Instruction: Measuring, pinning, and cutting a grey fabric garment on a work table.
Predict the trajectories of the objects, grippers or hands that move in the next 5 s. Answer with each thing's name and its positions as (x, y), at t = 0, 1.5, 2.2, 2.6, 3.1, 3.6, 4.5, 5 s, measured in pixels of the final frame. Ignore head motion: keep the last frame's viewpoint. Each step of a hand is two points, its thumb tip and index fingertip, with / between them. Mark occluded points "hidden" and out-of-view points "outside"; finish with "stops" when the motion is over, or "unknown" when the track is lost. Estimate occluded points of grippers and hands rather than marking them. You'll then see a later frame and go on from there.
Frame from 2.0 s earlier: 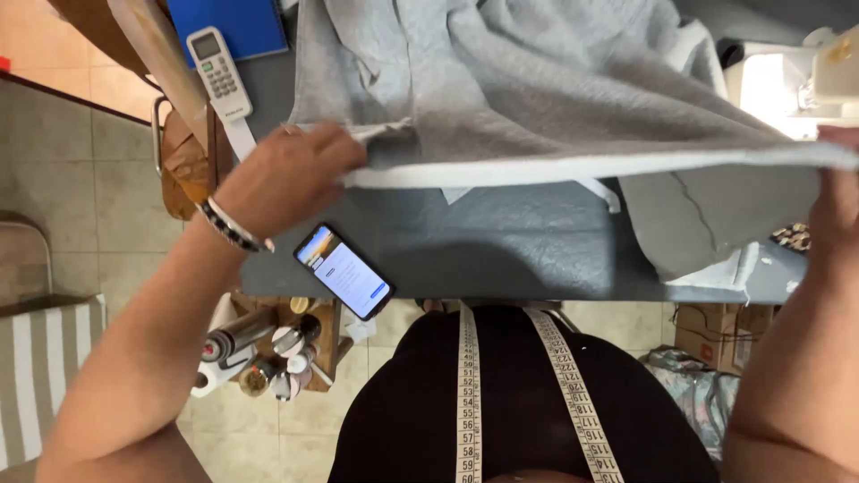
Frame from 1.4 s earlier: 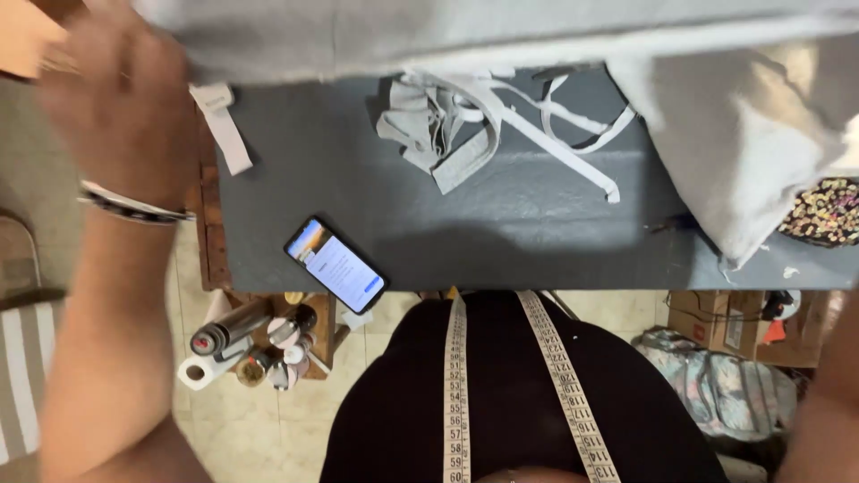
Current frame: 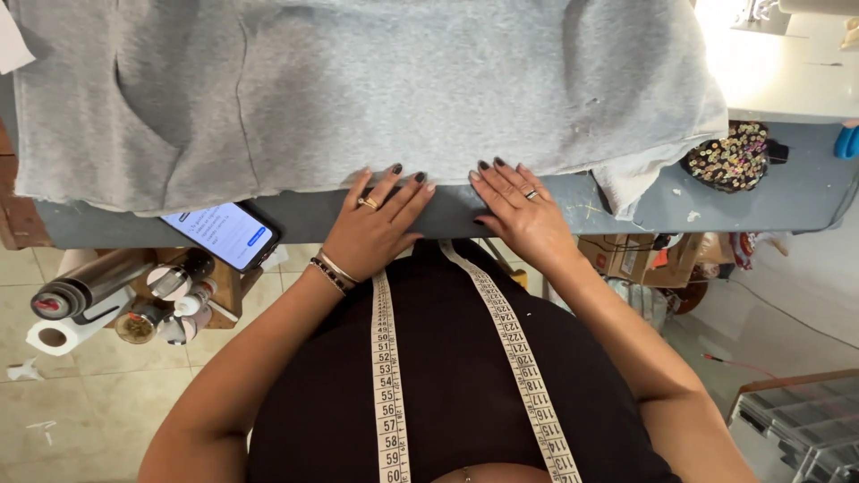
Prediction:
grey sweatshirt garment: (383, 94) (417, 84) stops
white measuring tape: (384, 322) (339, 307) (410, 242) (416, 177) (423, 166) (415, 172) stops
left hand: (424, 228)/(431, 186) (317, 328)/(323, 315) (399, 283)/(385, 215) (412, 198)/(422, 201) (412, 187)/(424, 197) (409, 213)/(398, 200) (409, 217)/(400, 177) (414, 214)/(407, 180)
right hand: (474, 215)/(472, 182) (395, 293)/(378, 274) (475, 214)/(449, 221) (448, 122)/(427, 126) (419, 153)/(414, 135) (417, 154)/(408, 130) (413, 160)/(407, 134) (415, 162)/(409, 131)

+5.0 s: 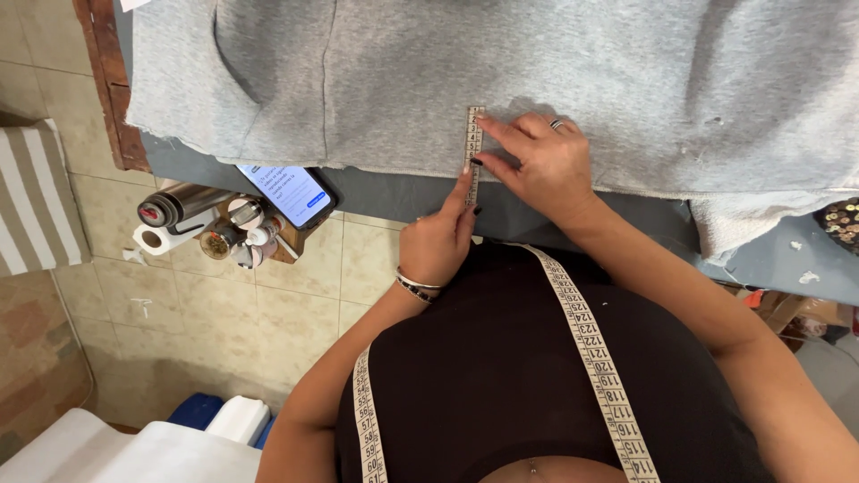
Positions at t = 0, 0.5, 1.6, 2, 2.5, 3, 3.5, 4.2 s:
white measuring tape: (474, 177) (471, 194) (478, 206) (470, 218) (452, 225) (409, 331) stops
yellow-headed sewing pin: hidden hidden outside (747, 187) (538, 124) (513, 116) (486, 109) (478, 108)
left hand: (469, 208)/(470, 171) (465, 184)/(473, 118) (472, 186)/(481, 117) (469, 187)/(472, 118) (460, 144)/(463, 117) (447, 140)/(450, 116) (450, 143)/(453, 112) (454, 144)/(455, 111)
right hand: (481, 154)/(481, 120) (482, 153)/(484, 122) outside outside (550, 137)/(549, 126) (513, 124)/(508, 120) (491, 111)/(481, 112) (483, 107)/(477, 109)

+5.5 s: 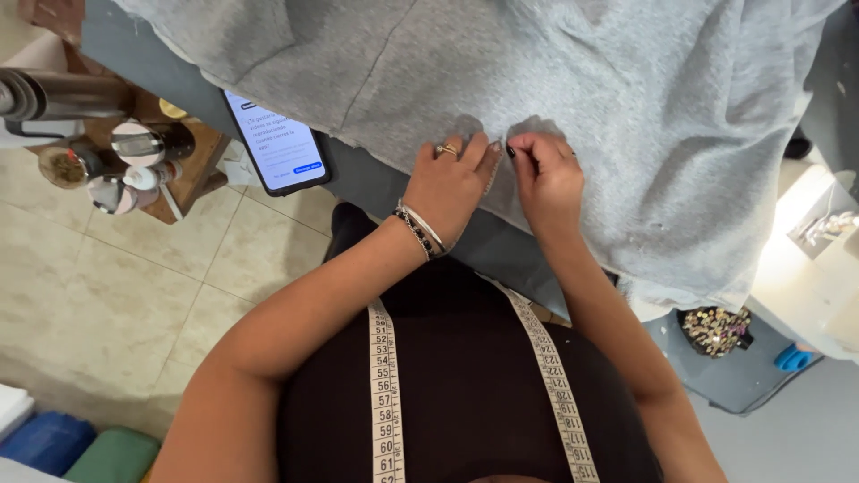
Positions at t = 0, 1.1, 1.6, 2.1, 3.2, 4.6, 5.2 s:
grey sweatshirt garment: (544, 87) (544, 87) (528, 111) (520, 108) (562, 125) stops
white measuring tape: (380, 329) (392, 198) (309, 154) (362, 181) (412, 219) (423, 214) (420, 215)
yellow-headed sewing pin: (503, 144) (662, 155) stops
left hand: (475, 175)/(493, 145) (420, 146)/(427, 132) (298, 25)/(308, 16) (388, 140)/(385, 135) (419, 204)/(423, 195) (436, 173)/(465, 140) (434, 183)/(466, 142)
right hand: (515, 146)/(513, 143) (407, 184)/(421, 168) (532, 227)/(544, 213) (566, 164)/(627, 156) (446, 204)/(448, 174) (436, 214)/(440, 200) (435, 219)/(435, 210)

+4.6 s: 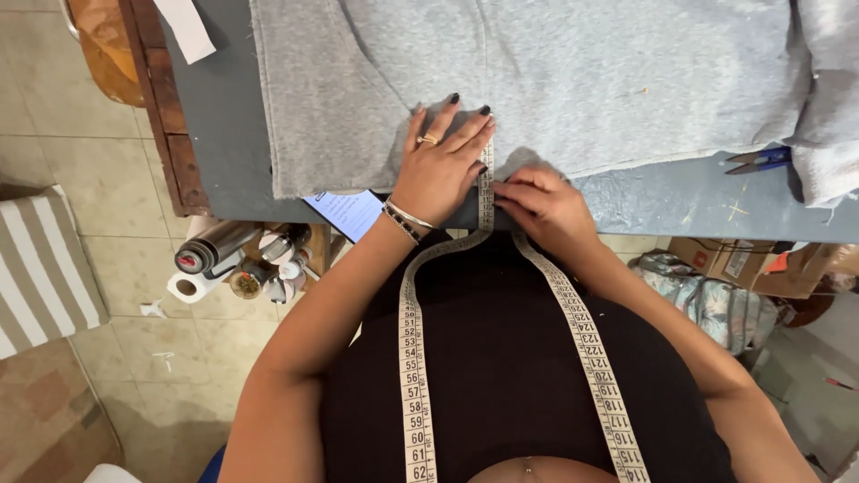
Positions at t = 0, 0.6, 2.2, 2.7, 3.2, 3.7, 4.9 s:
white measuring tape: (486, 208) (484, 211) (488, 209) (496, 207) (483, 207) (477, 211) (459, 221)
sewing pin: hidden hidden hidden outside hidden hidden (478, 126)
left hand: (482, 166)/(492, 124) (485, 175)/(494, 125) (484, 183)/(494, 130) (495, 175)/(499, 134) (477, 179)/(488, 135) (478, 183)/(484, 138) (464, 169)/(465, 141)
right hand: (498, 203)/(494, 190) (499, 207)/(494, 200) (551, 204)/(552, 186) outside outside unknown

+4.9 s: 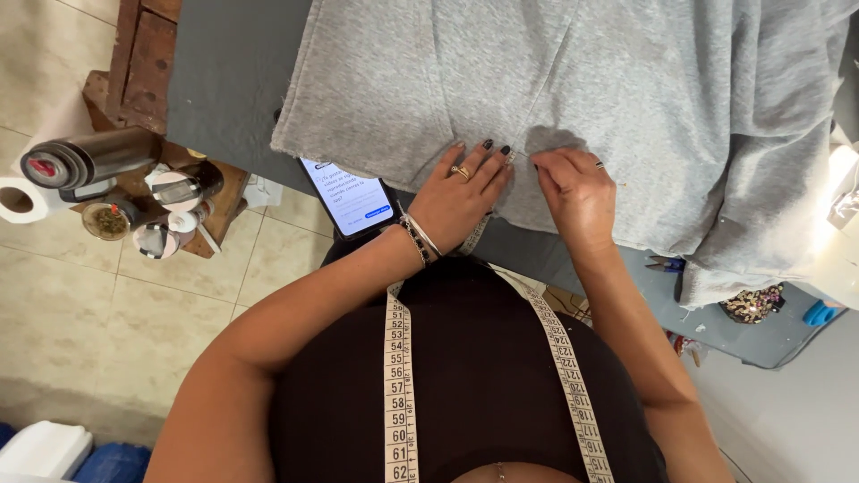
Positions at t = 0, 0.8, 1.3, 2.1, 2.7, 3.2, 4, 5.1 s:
sewing pin: (530, 160) (525, 154) (513, 150) (513, 155) (512, 151) (516, 153) (518, 149) (541, 155)
left hand: (495, 192)/(509, 167) (494, 201)/(510, 168) (494, 205)/(511, 171) stops
right hand: (541, 161)/(534, 158) (534, 151)/(528, 149) (524, 146)/(516, 147) (524, 149)/(520, 148) (521, 153)/(520, 146) (527, 158)/(525, 148) (525, 149)/(524, 141) (549, 164)/(549, 151)

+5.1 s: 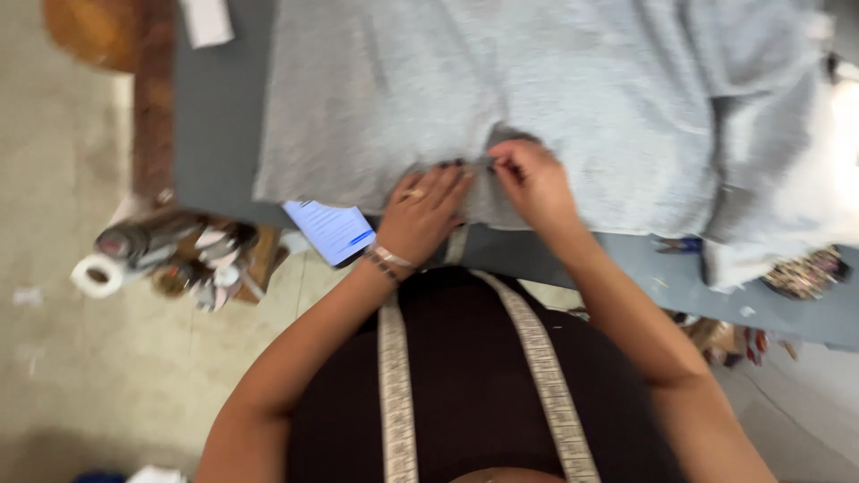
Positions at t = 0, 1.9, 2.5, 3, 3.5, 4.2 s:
sewing pin: hidden hidden hidden (640, 227) (474, 213) (463, 223)
left hand: (461, 218)/(469, 176) (471, 213)/(481, 172) (462, 206)/(483, 171) (458, 207)/(476, 173) (448, 226)/(467, 175) (445, 230)/(463, 177)

